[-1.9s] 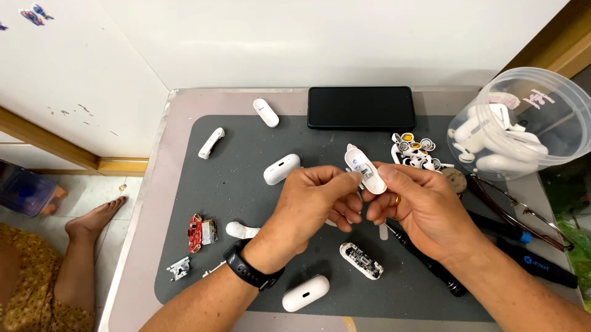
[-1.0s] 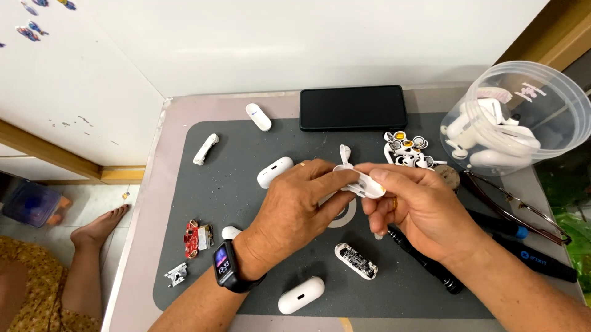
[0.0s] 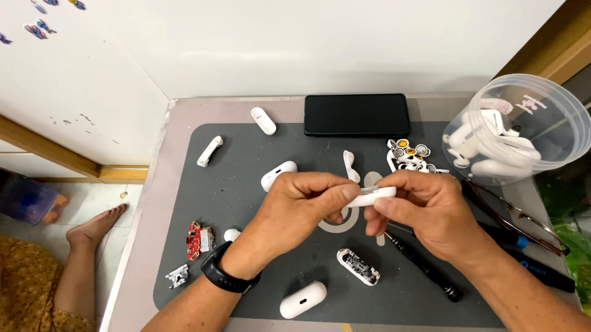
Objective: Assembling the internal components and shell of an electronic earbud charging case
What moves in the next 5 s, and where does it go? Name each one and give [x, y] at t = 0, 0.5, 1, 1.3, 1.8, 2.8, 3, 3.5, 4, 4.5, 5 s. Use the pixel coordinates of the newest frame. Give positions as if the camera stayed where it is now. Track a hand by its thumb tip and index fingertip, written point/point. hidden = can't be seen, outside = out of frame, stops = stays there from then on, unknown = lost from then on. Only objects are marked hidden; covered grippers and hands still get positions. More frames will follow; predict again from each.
white case lid with metal hinge: [371, 196] [368, 200] [359, 197] [358, 206] [363, 190] [382, 166] [376, 170] [368, 173] [367, 178] [378, 171] [394, 155]
white inner frame with black circuit board: [358, 267] [358, 267] [358, 267] [358, 267] [358, 267] [347, 248] stops
white outer case shell with charging port: [304, 300] [304, 300] [304, 300] [304, 300] [304, 300] [304, 300] [304, 300] [300, 288] [288, 268] [305, 276] [312, 288]
left hand: [355, 192]/[362, 194] [349, 183]/[345, 213] [352, 189]/[356, 186] [350, 199]/[358, 201] [349, 186]/[348, 169] [332, 252]/[330, 245] [333, 261]/[330, 243] [298, 306]/[298, 268] [273, 264]/[288, 239] [295, 285]/[295, 255] [291, 211]/[319, 195]
right hand: [378, 205]/[370, 198] [371, 213]/[369, 200] [359, 212]/[361, 201] [362, 209]/[352, 185] [376, 191]/[355, 177] [391, 169]/[378, 160] [388, 176]/[376, 166] [379, 179]/[366, 168] [378, 182]/[364, 169] [390, 172]/[378, 168] [408, 157]/[394, 153]

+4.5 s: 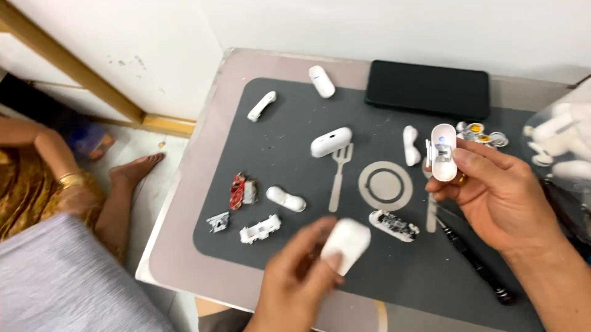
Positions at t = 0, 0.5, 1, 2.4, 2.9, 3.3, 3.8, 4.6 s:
white case lid with metal hinge: [443, 152] [469, 137] [463, 138] [436, 155] [438, 155] [442, 153] [457, 146] [439, 152]
white molded inner lid liner: [411, 146] [411, 146] [409, 137] [418, 132] [422, 133] [385, 134] [379, 167] [417, 152]
white outer case shell with charging port: [344, 246] [350, 259] stops
left hand: [336, 252]/[337, 223] [347, 176]/[381, 164] [407, 140]/[394, 151] [395, 133]/[405, 120] [402, 136]/[410, 124] [374, 144]/[366, 158] [353, 155]/[396, 141] [395, 137]/[402, 146]
right hand: [458, 155]/[443, 149] [488, 140]/[468, 135] [479, 141]/[461, 131] [452, 164]/[438, 141] [452, 164]/[439, 140] [457, 162]/[445, 139] [470, 156]/[455, 136] [456, 160]/[440, 138]

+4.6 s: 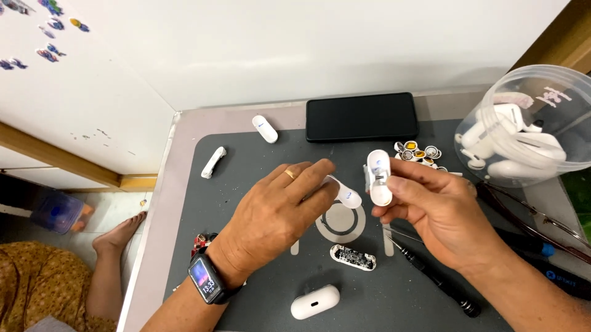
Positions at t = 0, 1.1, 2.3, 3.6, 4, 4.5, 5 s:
white case lid with metal hinge: [379, 178] [368, 206] [362, 212] [364, 205] [354, 197] [305, 193] [333, 225]
white molded inner lid liner: [344, 193] [359, 198] [358, 207] [362, 202] [352, 194] [307, 193] hidden
left hand: [319, 184]/[328, 191] [335, 201]/[353, 195] [361, 203]/[352, 213] [347, 184]/[369, 188] [359, 202]/[357, 194] [292, 159]/[289, 189] [315, 200]/[323, 200]
right hand: [393, 184]/[378, 164] [375, 200]/[350, 192] [366, 217]/[353, 212] [377, 206]/[393, 242] [372, 206]/[389, 238] outside [342, 213]/[350, 230]

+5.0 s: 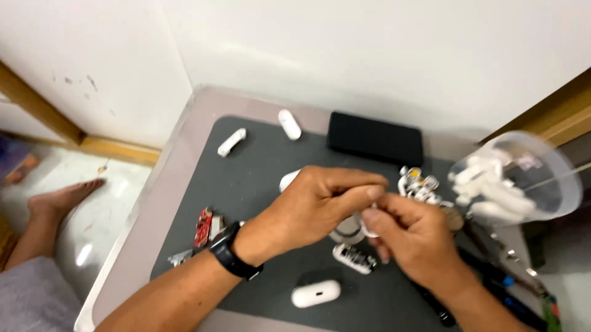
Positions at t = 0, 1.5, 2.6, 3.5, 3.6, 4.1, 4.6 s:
white case lid with metal hinge: [369, 221] [387, 207] [399, 204] stops
white inner frame with black circuit board: [355, 258] [358, 262] [369, 185] [377, 187] [378, 188] [378, 195] [377, 193]
left hand: [377, 192]/[377, 195] [347, 258]/[346, 257] [367, 187]/[353, 193] [379, 200]/[381, 173] [380, 203]/[381, 173] [382, 212]/[385, 177] [384, 213]/[381, 173]
right hand: [368, 215]/[371, 232] [386, 204]/[382, 204] [407, 206]/[403, 180] [402, 205]/[402, 180] [403, 204]/[404, 180] [399, 207]/[399, 181] [402, 210]/[400, 182]

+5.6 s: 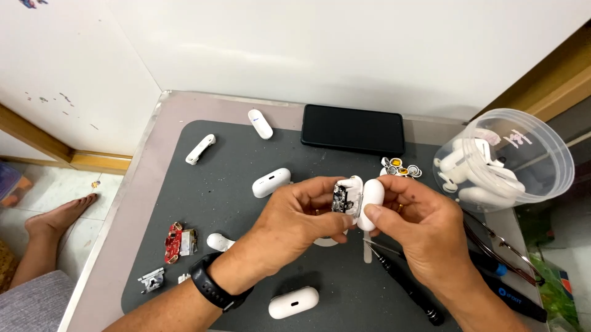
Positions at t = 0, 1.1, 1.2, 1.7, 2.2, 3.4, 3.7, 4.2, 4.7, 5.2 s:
white case lid with metal hinge: [370, 205] [365, 201] [366, 201] [366, 203] [369, 185] [365, 202] stops
white inner frame with black circuit board: [347, 197] [344, 191] [343, 191] [341, 196] [365, 208] [341, 191] [344, 194] [343, 193] [339, 195] [347, 200]
left hand: [354, 220]/[364, 186] [351, 209]/[356, 182] [350, 209]/[357, 184] [350, 213]/[353, 188] [363, 228]/[370, 199] [347, 204]/[353, 176] [348, 208]/[356, 179] [346, 207]/[359, 182] [343, 206]/[353, 184] [354, 216]/[367, 203]
right hand: [369, 211]/[371, 185] [361, 210]/[374, 180] [362, 210]/[374, 180] [361, 209]/[373, 182] [366, 206]/[377, 178] [365, 210]/[372, 174] [365, 209]/[375, 176] [363, 210]/[370, 179] [362, 210]/[365, 176] [356, 218]/[359, 174]

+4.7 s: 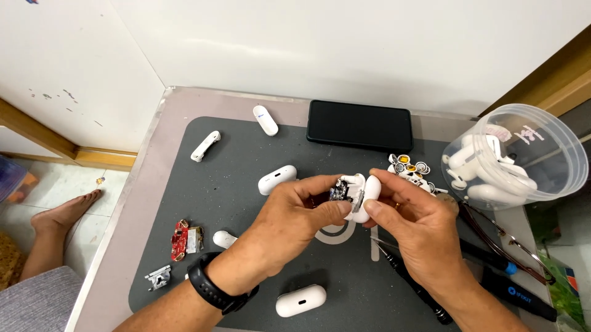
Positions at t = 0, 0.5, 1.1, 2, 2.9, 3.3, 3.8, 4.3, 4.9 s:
white case lid with metal hinge: [368, 198] [372, 199] [368, 211] [363, 229] [358, 227] [359, 230] [372, 237] [382, 245] [380, 241]
white inner frame with black circuit board: [347, 193] [355, 199] [357, 197] [361, 208] [361, 207] [363, 211] [374, 219] [385, 225] [388, 220]
left hand: [351, 204]/[361, 182] [364, 214]/[376, 202] [346, 202]/[353, 179] [351, 200]/[352, 194] [351, 198]/[359, 190] [353, 198]/[359, 196] [345, 212]/[354, 212] [362, 231]/[368, 222] [364, 218]/[374, 208]
right hand: [370, 208]/[373, 173] [364, 217]/[366, 172] [373, 204]/[366, 165] [374, 200]/[345, 193] [374, 204]/[345, 185] [377, 202]/[342, 205] [385, 203]/[368, 234] [392, 207]/[375, 241] [389, 202]/[376, 235]

